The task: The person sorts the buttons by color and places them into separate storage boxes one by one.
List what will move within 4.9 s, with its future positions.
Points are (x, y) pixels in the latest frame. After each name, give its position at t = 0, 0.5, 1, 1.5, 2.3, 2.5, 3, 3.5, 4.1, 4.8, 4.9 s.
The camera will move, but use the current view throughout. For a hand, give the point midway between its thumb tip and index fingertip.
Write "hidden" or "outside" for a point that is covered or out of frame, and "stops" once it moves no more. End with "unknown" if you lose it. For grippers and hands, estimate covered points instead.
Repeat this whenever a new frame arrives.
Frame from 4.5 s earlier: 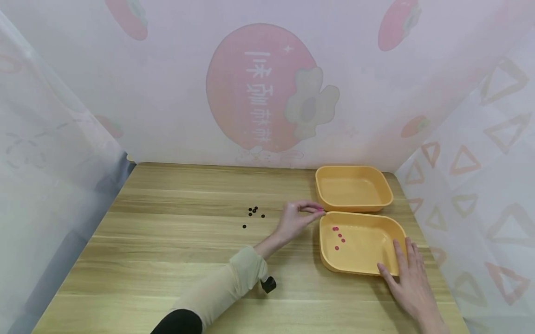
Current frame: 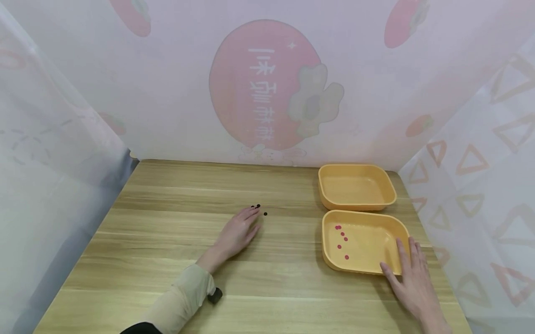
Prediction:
left hand: (251, 219) (241, 221) (237, 222) (235, 223) (236, 221) (237, 222) (237, 217) stops

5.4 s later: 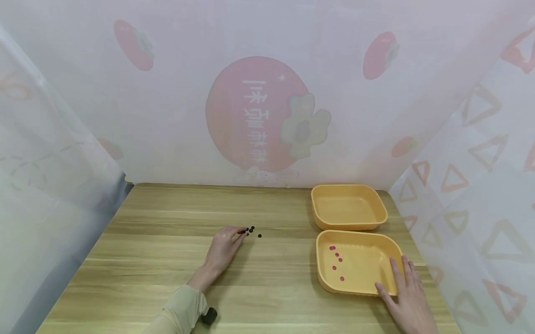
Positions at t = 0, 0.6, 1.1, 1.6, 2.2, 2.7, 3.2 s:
black button: (244, 232) (252, 225) (267, 220) (274, 219) (288, 214) (301, 210) (313, 207)
left hand: (237, 232) (246, 226) (259, 220) (268, 219) (281, 214) (295, 210) (306, 207)

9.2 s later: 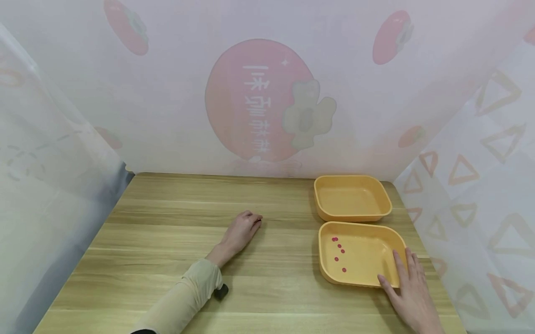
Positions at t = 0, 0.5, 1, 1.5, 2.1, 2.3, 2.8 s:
black button: (260, 219) (260, 215) (263, 207) (269, 198) (282, 194) (288, 192) (307, 191)
left hand: (253, 219) (253, 215) (256, 207) (263, 199) (275, 194) (281, 192) (299, 191)

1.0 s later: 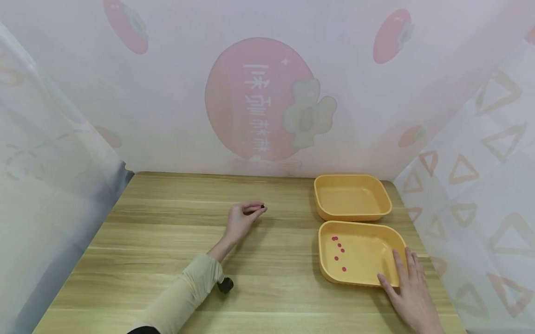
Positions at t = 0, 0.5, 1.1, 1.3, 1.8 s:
black button: (262, 206) (269, 198) (282, 193) (288, 191) (307, 190)
left hand: (256, 206) (263, 198) (275, 193) (281, 192) (299, 190)

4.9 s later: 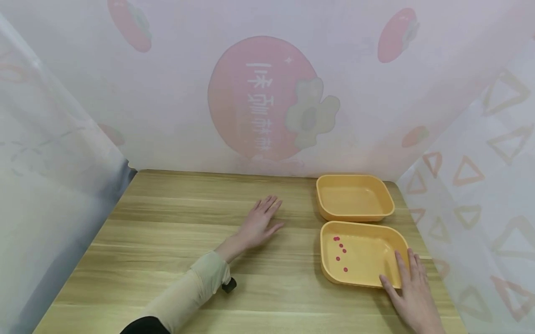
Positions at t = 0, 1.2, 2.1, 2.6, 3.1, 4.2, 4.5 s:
black button: hidden (251, 219) (246, 222) (243, 223) (239, 220) (246, 212) (252, 210)
left hand: (272, 212) (243, 221) (239, 220) (240, 225) (237, 220) (240, 213) (246, 211)

